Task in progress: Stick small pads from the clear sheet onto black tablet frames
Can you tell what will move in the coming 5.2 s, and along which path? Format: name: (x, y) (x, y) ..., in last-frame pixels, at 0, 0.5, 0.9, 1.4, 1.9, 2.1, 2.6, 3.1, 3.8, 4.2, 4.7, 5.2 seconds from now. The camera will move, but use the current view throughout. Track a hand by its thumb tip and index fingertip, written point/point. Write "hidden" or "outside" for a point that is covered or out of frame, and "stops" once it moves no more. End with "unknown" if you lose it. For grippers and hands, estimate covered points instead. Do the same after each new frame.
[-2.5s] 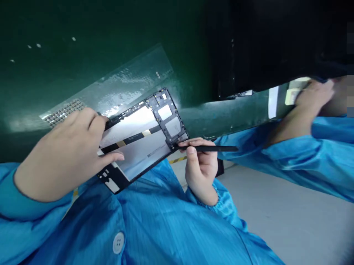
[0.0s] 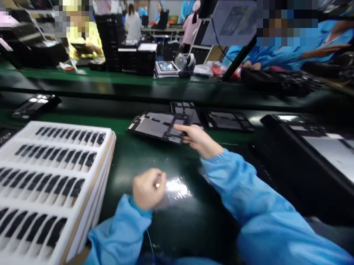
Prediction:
black tweezers: hidden hidden (192, 187) (188, 183) (184, 183) (187, 181) (211, 222) (201, 205) (212, 224) (208, 215) (185, 181) (219, 213)
clear sheet of small pads: (170, 191) (170, 191) (177, 193) (176, 197) (179, 197) (179, 198) (187, 188) (185, 186) (186, 187) (186, 188) (181, 196) (186, 187)
black tablet frame: (158, 127) (213, 245) (206, 241) stops
left hand: (164, 176)/(157, 176) (161, 181)/(159, 182) (163, 194)/(164, 194) (164, 190)/(164, 192) (165, 191)/(164, 192) (164, 189)/(164, 190) (167, 188)/(164, 189) (166, 187)/(165, 189) (166, 186)/(164, 189) (166, 186)/(164, 188) (167, 188)/(165, 188) (170, 187)/(165, 189)
right hand: (173, 126)/(174, 130) (241, 234)/(257, 234) (182, 191)/(181, 197) (176, 192)/(175, 186) (174, 196)/(172, 190) (177, 196)/(178, 191) (194, 218)/(195, 210) (186, 209)/(185, 203) (193, 223)/(195, 216) (190, 218)/(187, 208) (174, 198)/(175, 191) (204, 212)/(205, 207)

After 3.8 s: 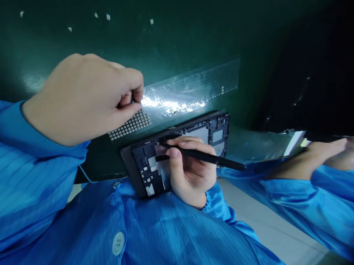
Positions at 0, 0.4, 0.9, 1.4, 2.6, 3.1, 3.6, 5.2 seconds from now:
black tweezers: (204, 156) (205, 147) (182, 81) (227, 143) (184, 85) (252, 142) (281, 118) (272, 138)
clear sheet of small pads: (174, 97) (175, 99) (159, 114) (174, 98) (156, 113) hidden hidden hidden
left hand: (130, 98)/(127, 103) (130, 99)/(128, 102) (132, 102)/(130, 103) (137, 101)/(128, 104) (128, 104)/(127, 101) unknown
right hand: (170, 151)/(177, 147) (166, 147)/(169, 138) (144, 123)/(149, 107) (194, 139)/(202, 133) (155, 119)/(156, 110) (217, 133)/(226, 129) (200, 126)/(209, 116) (222, 127)/(231, 121)

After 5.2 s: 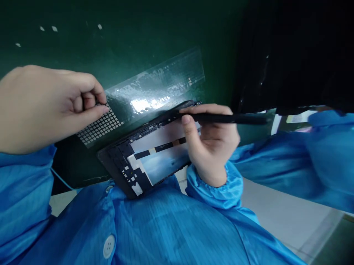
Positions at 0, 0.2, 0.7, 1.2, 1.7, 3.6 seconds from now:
black tweezers: (221, 119) (157, 93) (145, 86) (236, 162) (233, 167) hidden
clear sheet of small pads: hidden (135, 94) (129, 99) (138, 90) stops
black tablet frame: (155, 150) (155, 150) (155, 150) (168, 147) (168, 147) hidden
right hand: (181, 116)/(186, 109) (130, 123)/(130, 115) (122, 125)/(128, 111) (218, 160)/(220, 157) (208, 159)/(216, 159) unknown

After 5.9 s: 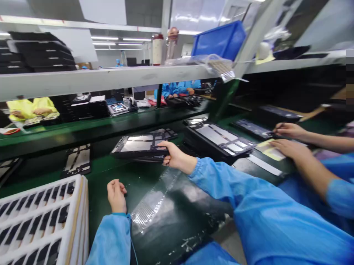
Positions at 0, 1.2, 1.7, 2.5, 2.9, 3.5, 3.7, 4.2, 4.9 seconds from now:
black tweezers: hidden hidden hidden (209, 187) (148, 181) (147, 187) (147, 187) (171, 217) (148, 188)
clear sheet of small pads: (155, 200) (160, 190) (156, 200) (162, 196) (162, 204) (165, 204) (166, 205) (169, 195) (167, 203)
black tablet frame: (139, 145) (223, 129) (223, 129) (223, 129) hidden hidden hidden hidden hidden
black tablet frame: (164, 134) (164, 134) (148, 138) (187, 239) stops
left hand: (116, 178)/(117, 177) (159, 198)/(155, 193) (163, 211)/(164, 200) (142, 199)/(136, 199) (143, 205)/(143, 209) (143, 202)/(144, 204) stops
right hand: (156, 142)/(154, 148) (185, 148)/(192, 153) (157, 136)/(160, 138) (197, 195)/(201, 194) (144, 194)/(144, 192) (145, 201)/(145, 197) (144, 202)/(145, 197) (166, 228)/(162, 222) (145, 202)/(146, 197)

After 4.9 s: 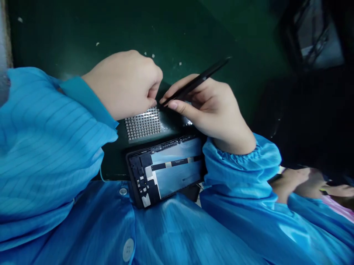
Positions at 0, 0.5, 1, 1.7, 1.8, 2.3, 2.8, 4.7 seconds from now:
black tweezers: (195, 82) (217, 100) (206, 163) (197, 81) (197, 83) (248, 145) (269, 109) (202, 92)
clear sheet of small pads: (169, 119) (170, 114) (182, 114) (170, 120) (171, 120) (182, 113) (178, 116) (176, 120)
left hand: (151, 97)/(144, 100) (149, 97)/(143, 99) (150, 100)/(140, 99) (153, 102)/(143, 99) (150, 101)/(142, 98) (155, 105)/(138, 95) (158, 106)/(141, 96) (163, 110)/(142, 98)
right hand: (165, 105)/(166, 96) (179, 114)/(180, 110) (172, 156)/(178, 152) (166, 111)/(165, 99) (165, 113)/(166, 99) (215, 138)/(220, 134) (202, 121)/(202, 114) (167, 113)/(168, 105)

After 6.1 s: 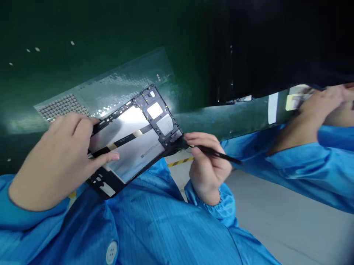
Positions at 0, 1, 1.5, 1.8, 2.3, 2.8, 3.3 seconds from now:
black tweezers: (211, 152) hidden hidden hidden (134, 61) (59, 74) (60, 77)
clear sheet of small pads: (108, 90) (108, 90) (108, 90) (108, 90) (99, 98) (99, 112) (101, 113)
black tablet frame: (133, 141) outside outside outside outside hidden hidden
black tablet frame: hidden outside outside outside (119, 148) stops
left hand: (119, 160)/(100, 132) outside outside outside (68, 103)/(67, 104) (68, 106)/(70, 107) (66, 97)/(67, 104)

